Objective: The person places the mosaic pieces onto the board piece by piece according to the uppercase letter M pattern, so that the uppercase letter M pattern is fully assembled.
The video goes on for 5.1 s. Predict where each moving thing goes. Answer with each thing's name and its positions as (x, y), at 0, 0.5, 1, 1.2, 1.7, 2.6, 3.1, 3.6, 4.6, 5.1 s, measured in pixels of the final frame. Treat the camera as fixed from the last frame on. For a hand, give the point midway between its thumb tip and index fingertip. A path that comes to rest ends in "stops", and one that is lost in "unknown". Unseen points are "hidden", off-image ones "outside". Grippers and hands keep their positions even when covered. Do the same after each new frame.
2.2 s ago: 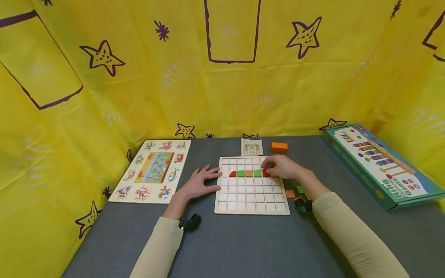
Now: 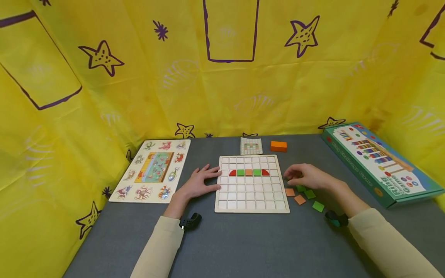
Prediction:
green square mosaic tile: (300, 188) (300, 188) (300, 187) (300, 186) (293, 180) (257, 172) (242, 175) (235, 177) stops
right hand: (285, 182) (294, 187) (295, 189) (295, 189) (290, 179) (253, 171) (239, 173) (231, 174) (229, 177) (238, 176)

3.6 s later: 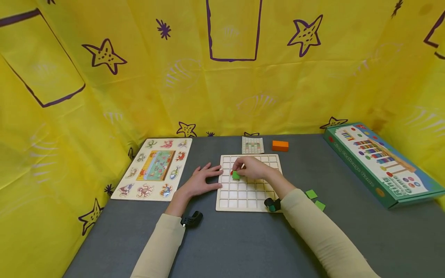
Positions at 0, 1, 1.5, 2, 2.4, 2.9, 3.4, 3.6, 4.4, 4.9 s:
orange square mosaic tile: (291, 191) (291, 191) (291, 191) (291, 191) (291, 191) (291, 191) (291, 191) (290, 191) (292, 191) (281, 183)
right hand: (233, 173) (230, 176) (240, 175) (257, 174) (271, 176) (281, 184) (285, 190) (285, 191) (289, 189) (278, 181)

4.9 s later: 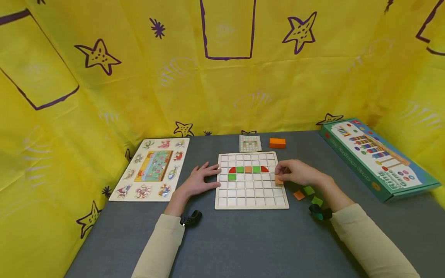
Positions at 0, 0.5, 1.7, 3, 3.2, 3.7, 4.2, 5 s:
orange square mosaic tile: (279, 181) (264, 176) (236, 180) (232, 185) stops
right hand: (276, 179) (261, 175) (232, 179) (238, 177) (245, 177) (263, 178) (280, 179) (298, 186)

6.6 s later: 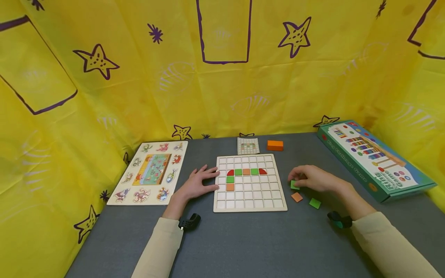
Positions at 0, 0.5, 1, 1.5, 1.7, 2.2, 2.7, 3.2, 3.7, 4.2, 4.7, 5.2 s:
green square mosaic tile: (295, 185) (274, 180) (261, 177) (249, 178) stops
right hand: (290, 185) (270, 179) (256, 174) (244, 176) (242, 177) (242, 178) (245, 175) (259, 175) (277, 182) (290, 192) (304, 201) (309, 205)

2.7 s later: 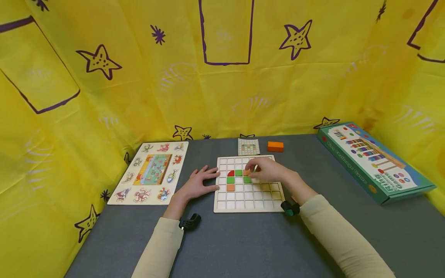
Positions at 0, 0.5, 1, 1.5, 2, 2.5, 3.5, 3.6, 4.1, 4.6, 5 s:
green square mosaic tile: (315, 204) (315, 204) (315, 204) (315, 204) (315, 204) (313, 203) (307, 196) (303, 192) (279, 180) (266, 177) (264, 179)
right hand: (245, 176) (260, 176) (278, 183) (290, 193) (305, 202) (309, 205) (302, 195) (299, 191) (276, 179) (262, 174) (260, 176)

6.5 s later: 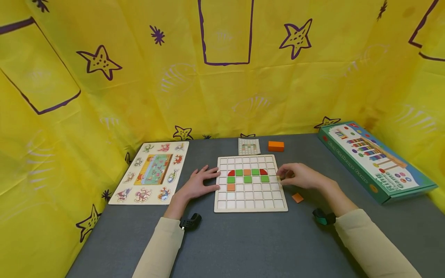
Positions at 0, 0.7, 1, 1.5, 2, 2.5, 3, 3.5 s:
orange square mosaic tile: (298, 198) (298, 198) (297, 198) (298, 197) (291, 190) (276, 182) (266, 181) (265, 185)
right hand: (278, 181) (289, 195) (291, 199) (294, 200) (288, 190) (273, 181) (262, 180) (263, 185)

